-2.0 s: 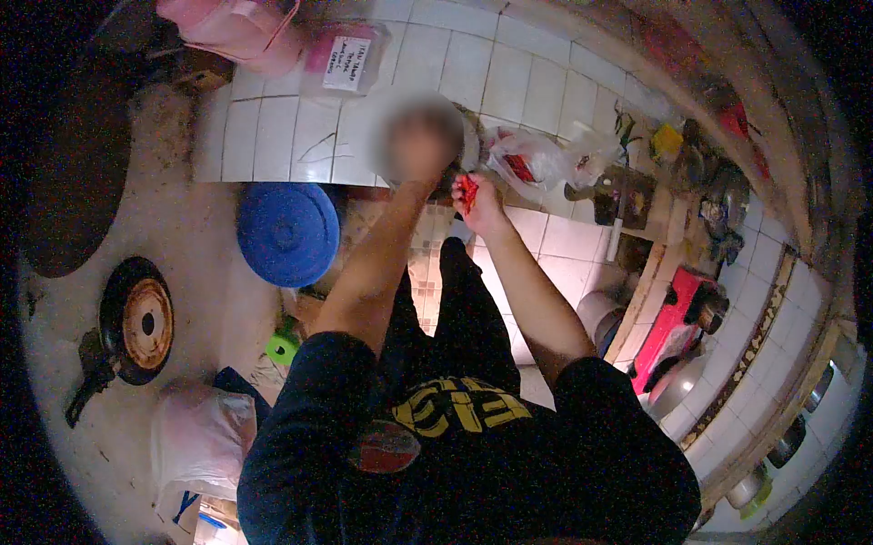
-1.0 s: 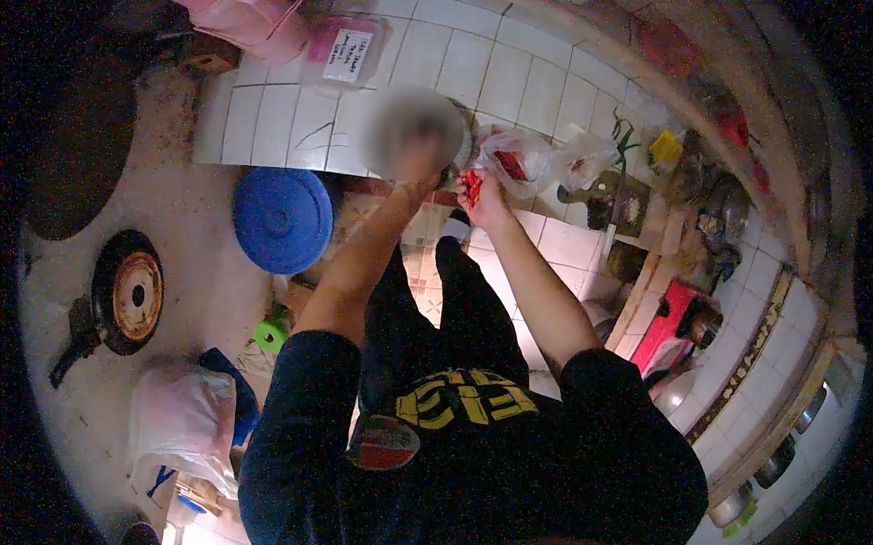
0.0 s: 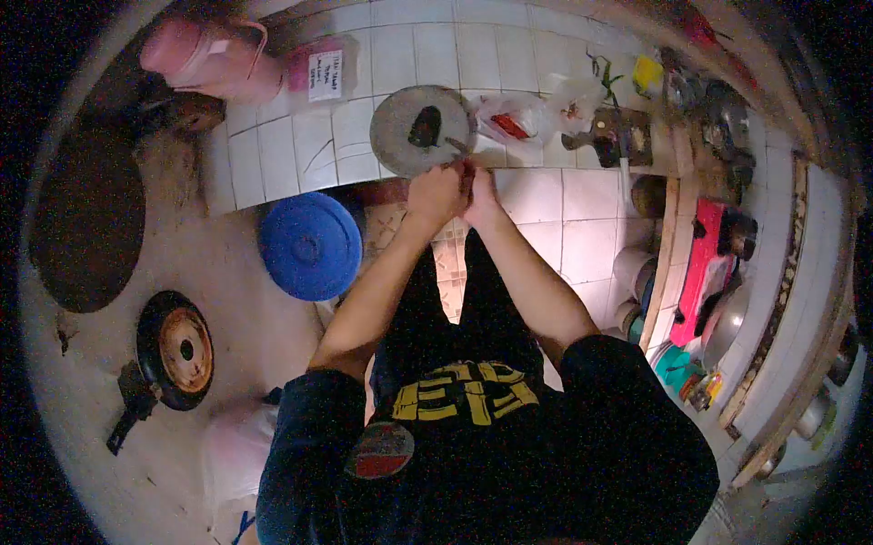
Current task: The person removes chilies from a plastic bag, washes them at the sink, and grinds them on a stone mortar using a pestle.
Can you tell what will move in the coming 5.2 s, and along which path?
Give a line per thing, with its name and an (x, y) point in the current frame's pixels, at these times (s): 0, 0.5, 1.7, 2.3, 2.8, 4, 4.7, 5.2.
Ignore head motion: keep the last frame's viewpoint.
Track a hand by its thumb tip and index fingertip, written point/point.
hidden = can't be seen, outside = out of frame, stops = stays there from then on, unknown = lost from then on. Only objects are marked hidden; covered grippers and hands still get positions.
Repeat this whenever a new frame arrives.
bunch of red chilies: (465, 174) (482, 225) (444, 211) (436, 217) (430, 221) (481, 386) (448, 469) (428, 495)
left hand: (467, 181)/(455, 175) (487, 246)/(482, 222) (398, 191)/(391, 193) (390, 178)/(388, 178) (391, 177)/(389, 176) (465, 399)/(464, 392) (451, 485)/(443, 487) (426, 512)/(426, 511)
right hand: (469, 158)/(452, 158) (495, 206)/(469, 204) (443, 193)/(438, 205) (438, 200)/(432, 212) (433, 205)/(427, 215) (481, 356)/(471, 379) (425, 460)/(433, 473) (402, 491)/(414, 500)

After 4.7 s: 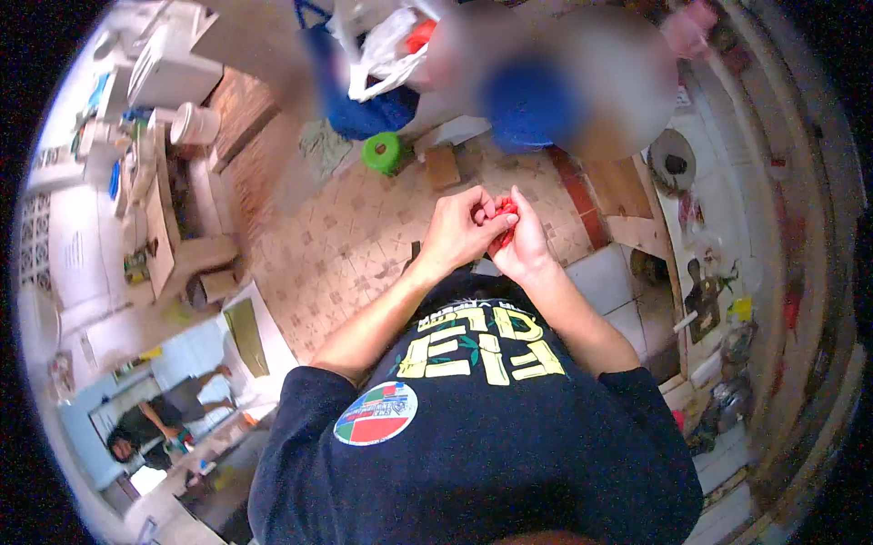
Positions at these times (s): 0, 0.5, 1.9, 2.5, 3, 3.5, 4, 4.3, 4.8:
bunch of red chilies: (506, 221) (434, 219) (158, 120) (149, 94) (169, 33) outside outside outside outside
left hand: (511, 220)/(487, 219) (423, 213)/(412, 220) (152, 122)/(151, 124) (143, 99)/(142, 104) (159, 35)/(162, 32) outside outside stops
right hand: (517, 188)/(501, 203) (436, 180)/(422, 200) (160, 107)/(155, 118) (152, 84)/(147, 91) (172, 25)/(168, 31) outside outside outside outside

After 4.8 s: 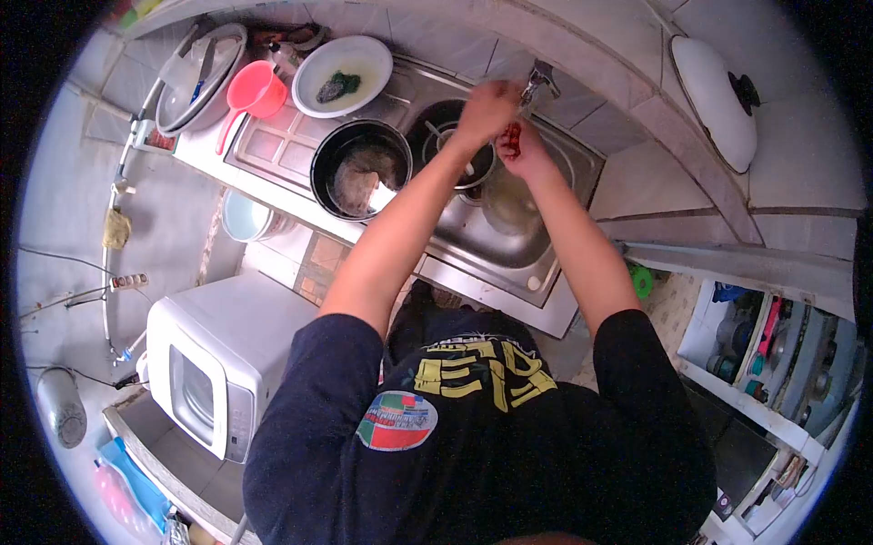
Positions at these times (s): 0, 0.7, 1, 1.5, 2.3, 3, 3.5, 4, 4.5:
bunch of red chilies: (511, 139) (509, 116) (505, 114) (507, 112) (520, 122) (505, 113) (512, 160) (533, 190) (532, 190)
left hand: (519, 91)/(516, 92) (473, 110)/(480, 112) (475, 109)/(479, 106) (492, 113)/(498, 112) (509, 112)/(508, 121) (501, 89)/(497, 83) (557, 104)/(533, 80) (518, 128)/(494, 119) (484, 191)/(490, 193)
right hand: (511, 117)/(508, 124) (506, 99)/(502, 102) (499, 98)/(497, 100) (505, 95)/(504, 96) (523, 98)/(518, 106) (508, 92)/(501, 96) (513, 130)/(510, 145) (535, 160)/(526, 172) (513, 183)/(518, 188)

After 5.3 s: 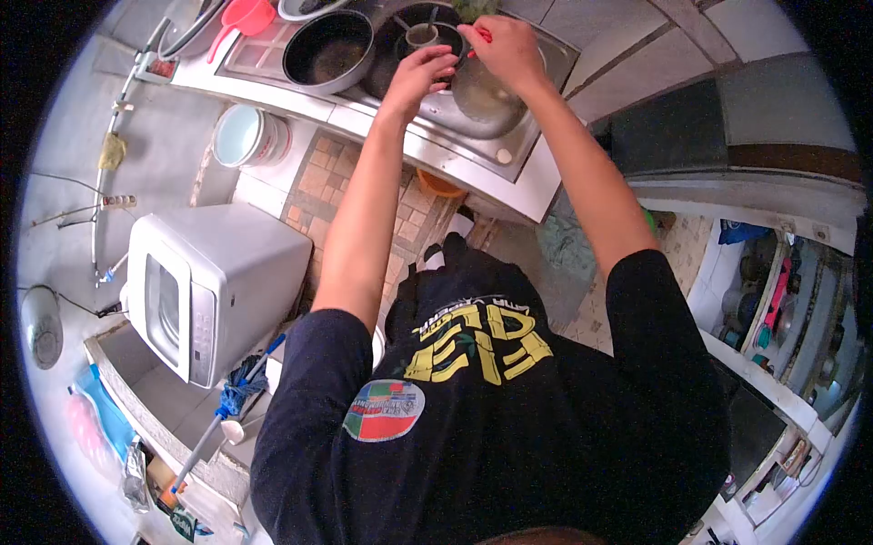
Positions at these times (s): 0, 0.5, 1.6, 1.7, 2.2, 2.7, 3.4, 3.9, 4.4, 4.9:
bunch of red chilies: (482, 40) (485, 75) (551, 157) (578, 183) (688, 263) (746, 267) (775, 293) (790, 281) (785, 241) (771, 195)
left hand: (450, 57)/(449, 51) (456, 103)/(446, 86) (534, 147)/(557, 157) (566, 171)/(588, 181) (692, 247)/(700, 253) (751, 254)/(752, 256) (783, 284)/(783, 286) (796, 273)/(796, 275) (792, 236)/(792, 238) (777, 190)/(777, 191)
right hand: (463, 32)/(476, 40) (468, 72)/(478, 78) (563, 135)/(558, 149) (594, 164)/(587, 176) (710, 255)/(701, 260) (761, 265)/(759, 268) (785, 290)/(785, 292) (797, 281)/(797, 281) (792, 238)/(792, 238) (777, 190)/(776, 190)

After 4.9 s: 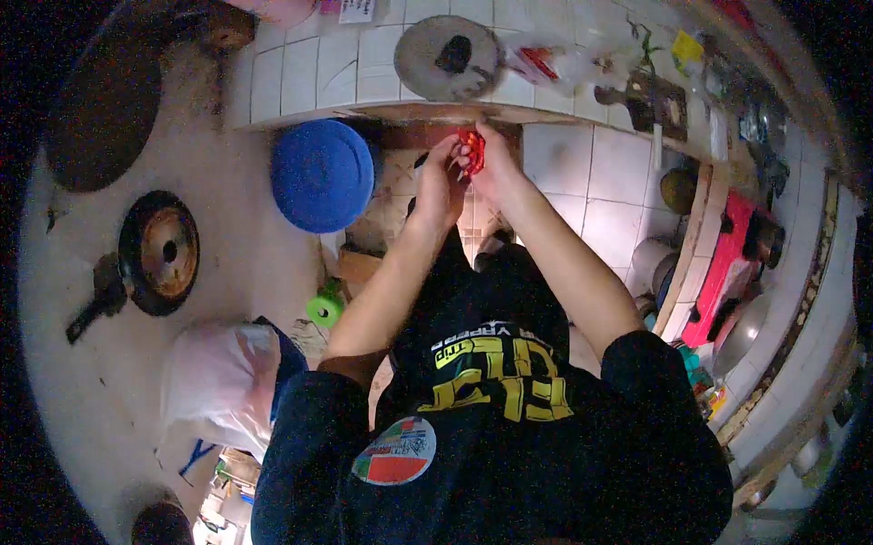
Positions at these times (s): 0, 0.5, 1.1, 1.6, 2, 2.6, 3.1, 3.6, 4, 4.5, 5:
bunch of red chilies: (472, 151) (427, 55) (429, 46) (443, 47) stops
dark stone pestle: (454, 54) (454, 54) (457, 57) (459, 58) (479, 28) (485, 61) (479, 64) (468, 81) (461, 65) (463, 63) (463, 55)
left hand: (447, 143)/(460, 139) (399, 55)/(418, 54) (417, 73)/(414, 66) (429, 88)/(419, 67) (446, 76)/(436, 43) (452, 64)/(426, 38) (436, 85)/(398, 55) (434, 117)/(404, 94) (439, 101)/(404, 87) (445, 93)/(401, 79) (450, 96)/(412, 77)
right hand: (476, 122)/(463, 131) (435, 34)/(423, 47) (441, 29)/(440, 38) (475, 53)/(461, 39) (470, 26)/(489, 22) (479, 58)/(500, 47) (474, 64)/(492, 55) (458, 87)/(471, 68) (452, 71)/(465, 54) (454, 70)/(467, 49) (449, 59)/(470, 45)

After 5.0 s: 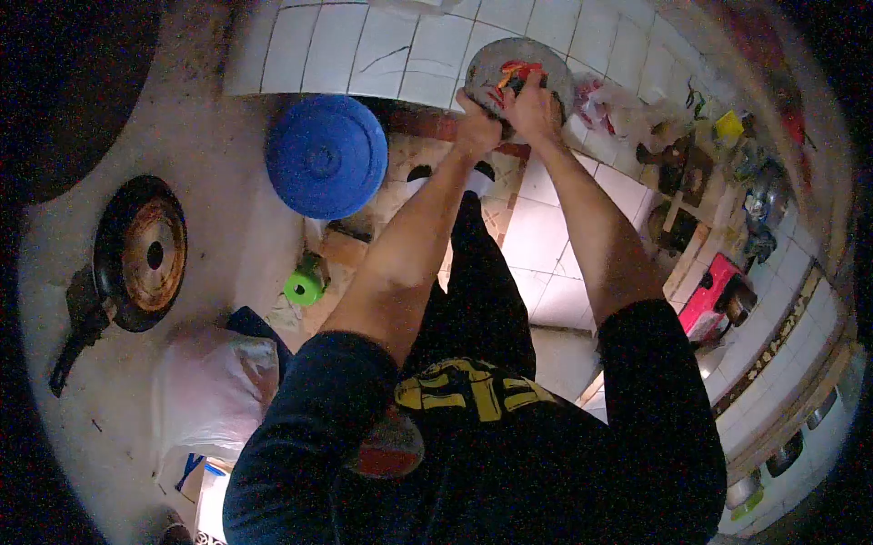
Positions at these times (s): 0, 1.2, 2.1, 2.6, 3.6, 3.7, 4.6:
dark stone pestle: (521, 86) (527, 88) (506, 86) (503, 84) (492, 82) stops
left hand: (493, 121)/(456, 89) (489, 120)/(456, 90) (466, 112)/(443, 83) (462, 105)/(437, 76) (464, 103)/(444, 73) stops
right hand: (509, 91)/(534, 79) (521, 96)/(541, 82) (500, 94)/(521, 79) (493, 87)/(514, 69) (485, 88)/(503, 63) (487, 89)/(504, 67) (480, 92)/(499, 77)

